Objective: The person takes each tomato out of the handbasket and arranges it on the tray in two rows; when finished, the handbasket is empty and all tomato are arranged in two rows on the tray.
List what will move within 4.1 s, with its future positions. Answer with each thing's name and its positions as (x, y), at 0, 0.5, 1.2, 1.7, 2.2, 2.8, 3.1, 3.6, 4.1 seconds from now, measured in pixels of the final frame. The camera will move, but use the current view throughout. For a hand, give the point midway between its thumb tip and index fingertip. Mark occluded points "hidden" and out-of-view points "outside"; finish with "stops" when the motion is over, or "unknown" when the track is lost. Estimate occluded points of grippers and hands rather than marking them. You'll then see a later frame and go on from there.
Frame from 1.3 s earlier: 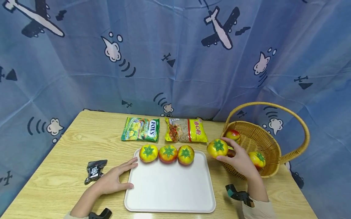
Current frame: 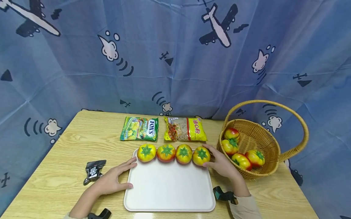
right hand: (208, 153) (207, 152) (208, 151) (214, 146) (232, 135) (240, 129) (238, 131) stops

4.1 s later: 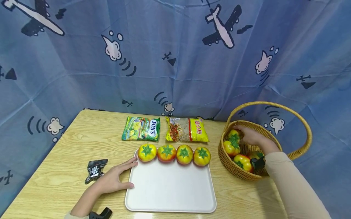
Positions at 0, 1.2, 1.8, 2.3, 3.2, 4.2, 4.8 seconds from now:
yellow-red tomato: (235, 136) (239, 139) (242, 136) (238, 137) (204, 150) (153, 176) (144, 177)
right hand: (240, 135) (243, 138) (246, 134) (244, 134) (211, 148) (160, 173) (150, 174)

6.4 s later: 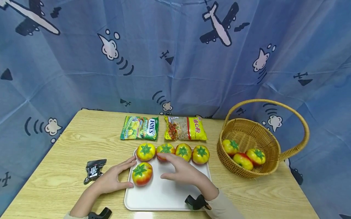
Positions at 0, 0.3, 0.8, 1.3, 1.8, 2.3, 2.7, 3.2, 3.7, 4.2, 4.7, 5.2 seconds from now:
yellow-red tomato: (256, 157) (256, 157) (256, 157) (256, 157) (256, 157) (255, 156) (254, 155) (256, 153) (255, 145) (233, 143) (211, 146) (190, 152)
right hand: (165, 164) (184, 155) (216, 148) (244, 144) (259, 144) (257, 149) (258, 153) (260, 150) (258, 141) (237, 139) (215, 142) (195, 149)

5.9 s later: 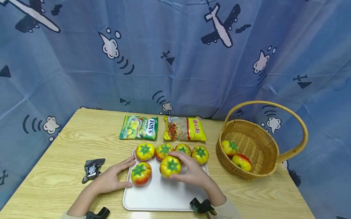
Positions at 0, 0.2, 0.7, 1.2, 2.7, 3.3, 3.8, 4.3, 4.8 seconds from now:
yellow-red tomato: (171, 167) (167, 172) (163, 177) (162, 175) stops
right hand: (174, 164) (170, 168) (166, 173) (167, 172) (213, 148) (237, 142) stops

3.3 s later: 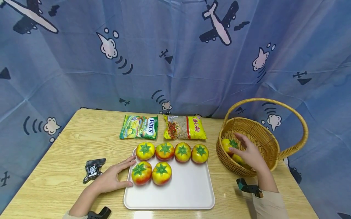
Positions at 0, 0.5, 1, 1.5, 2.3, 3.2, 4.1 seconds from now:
yellow-red tomato: (230, 145) (230, 146) (230, 146) (230, 144) (232, 139) (213, 145) (186, 171)
right hand: (237, 140) (236, 142) (236, 144) (236, 142) (239, 136) (219, 143) (192, 167)

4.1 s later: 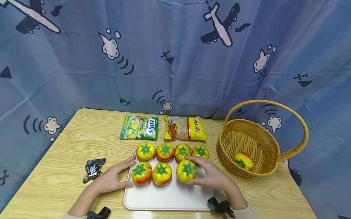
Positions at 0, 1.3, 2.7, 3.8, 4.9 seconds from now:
yellow-red tomato: (243, 161) (243, 161) (243, 161) (244, 159) (244, 151)
right hand: (192, 168) (189, 173) (239, 153) (247, 157) (251, 148)

